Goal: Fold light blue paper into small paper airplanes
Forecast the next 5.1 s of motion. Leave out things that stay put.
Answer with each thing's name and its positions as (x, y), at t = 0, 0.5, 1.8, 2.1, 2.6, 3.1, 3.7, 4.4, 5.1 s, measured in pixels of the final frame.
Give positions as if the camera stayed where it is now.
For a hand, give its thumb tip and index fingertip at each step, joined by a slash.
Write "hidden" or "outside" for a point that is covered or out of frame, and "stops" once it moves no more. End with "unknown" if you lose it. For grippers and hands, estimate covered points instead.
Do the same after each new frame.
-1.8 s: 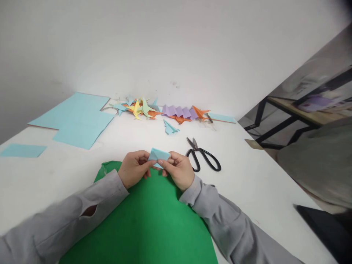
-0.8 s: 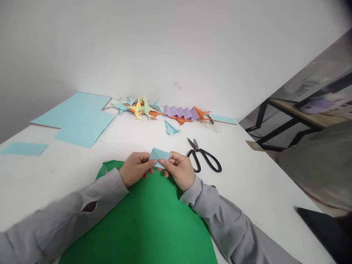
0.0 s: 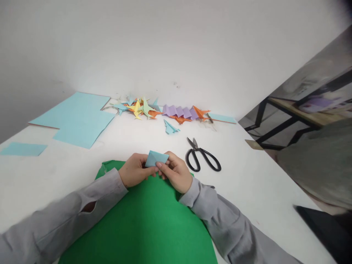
small folded light blue paper: (157, 159) (154, 154) (157, 152) (157, 152) (157, 150) (158, 158) (161, 154) (161, 155) (158, 156)
left hand: (160, 168)/(157, 172) (160, 164)/(154, 168) (156, 159)/(144, 160) (155, 157)/(143, 160) (157, 154)/(151, 157) (157, 157)/(149, 160) (160, 163)/(155, 170) (162, 170)/(160, 172) (155, 168)/(152, 172)
right hand: (156, 163)/(160, 165) (157, 162)/(162, 167) (160, 159)/(167, 166) (160, 159)/(167, 168) (160, 159)/(165, 166) (157, 167)/(160, 170) (156, 164)/(158, 166) (157, 166)/(160, 168) (168, 154)/(177, 163)

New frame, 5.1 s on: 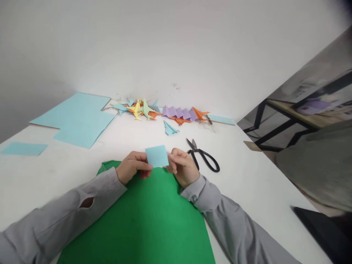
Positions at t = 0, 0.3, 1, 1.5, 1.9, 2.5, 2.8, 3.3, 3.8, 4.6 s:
left hand: (155, 167)/(151, 172) (157, 165)/(154, 169) (149, 148)/(152, 145) (151, 153)/(150, 148) (151, 153)/(152, 148) (150, 153)/(152, 149) (154, 156)/(153, 148) (152, 151)/(154, 153) (159, 160)/(155, 166) (157, 158)/(155, 163)
right hand: (167, 154)/(176, 163) (163, 156)/(163, 158) (165, 159)/(161, 154) (165, 163)/(159, 154) (167, 160)/(159, 154) (163, 164)/(159, 153) (162, 166)/(155, 159) (161, 164)/(158, 161) (163, 158)/(162, 159) (160, 162)/(159, 160)

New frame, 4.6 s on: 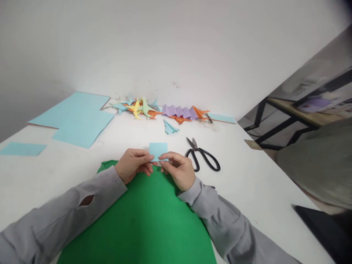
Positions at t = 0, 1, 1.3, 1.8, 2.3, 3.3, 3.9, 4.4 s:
left hand: (157, 157)/(155, 162) (160, 162)/(157, 168) (161, 166)/(158, 170) (164, 168)/(158, 173) (164, 169)/(158, 176) (167, 169)/(162, 176) (165, 172)/(163, 175) (166, 170)/(161, 177)
right hand: (160, 162)/(159, 159) (160, 156)/(164, 158) (161, 156)/(167, 156) (162, 154)/(168, 156) (162, 153)/(166, 157) (161, 155)/(165, 157) (161, 154)/(166, 156) (163, 153)/(168, 155)

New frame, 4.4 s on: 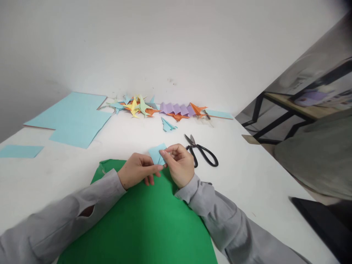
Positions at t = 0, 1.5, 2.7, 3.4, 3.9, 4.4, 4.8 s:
small folded light blue paper: (157, 154) (156, 159) (154, 161) (155, 161) (156, 167) stops
left hand: (164, 167)/(159, 175) (162, 164)/(160, 173) (162, 167)/(157, 176) (160, 167)/(155, 171) (156, 174)/(155, 175) stops
right hand: (161, 151)/(166, 153) (165, 149)/(164, 153) (155, 156)/(163, 168) (154, 163)/(157, 168) (155, 175)/(157, 176) (160, 177)/(160, 179) (156, 176)/(157, 179)

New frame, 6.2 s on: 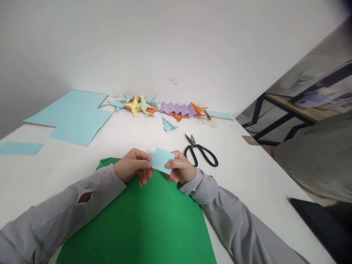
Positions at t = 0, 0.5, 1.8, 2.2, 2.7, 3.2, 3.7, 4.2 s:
small folded light blue paper: (162, 161) (164, 159) (156, 161) (156, 161) (154, 160) (156, 155) (157, 162) (157, 159)
left hand: (153, 167)/(154, 171) (157, 161)/(151, 169) (160, 164)/(158, 167) (159, 165)/(157, 168) (158, 162)/(155, 166) (158, 161)/(154, 163) (154, 152)/(146, 165) (153, 150)/(151, 162)
right hand: (165, 166)/(169, 171) (166, 166)/(171, 171) (157, 167)/(159, 172) (158, 161)/(158, 171) (157, 164)/(157, 170) (158, 161)/(158, 167) (154, 169)/(156, 175) (153, 166)/(155, 172)

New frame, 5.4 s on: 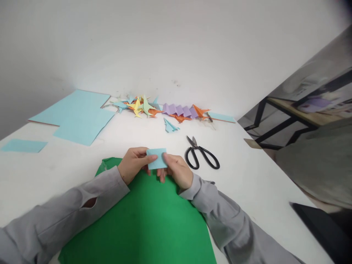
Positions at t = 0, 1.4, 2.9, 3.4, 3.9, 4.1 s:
small folded light blue paper: (157, 158) (156, 163) stops
right hand: (164, 153)/(159, 170) (154, 166)/(159, 165) (156, 163)/(158, 164) (156, 162)/(158, 164) (155, 164)/(158, 166) (155, 164)/(158, 166)

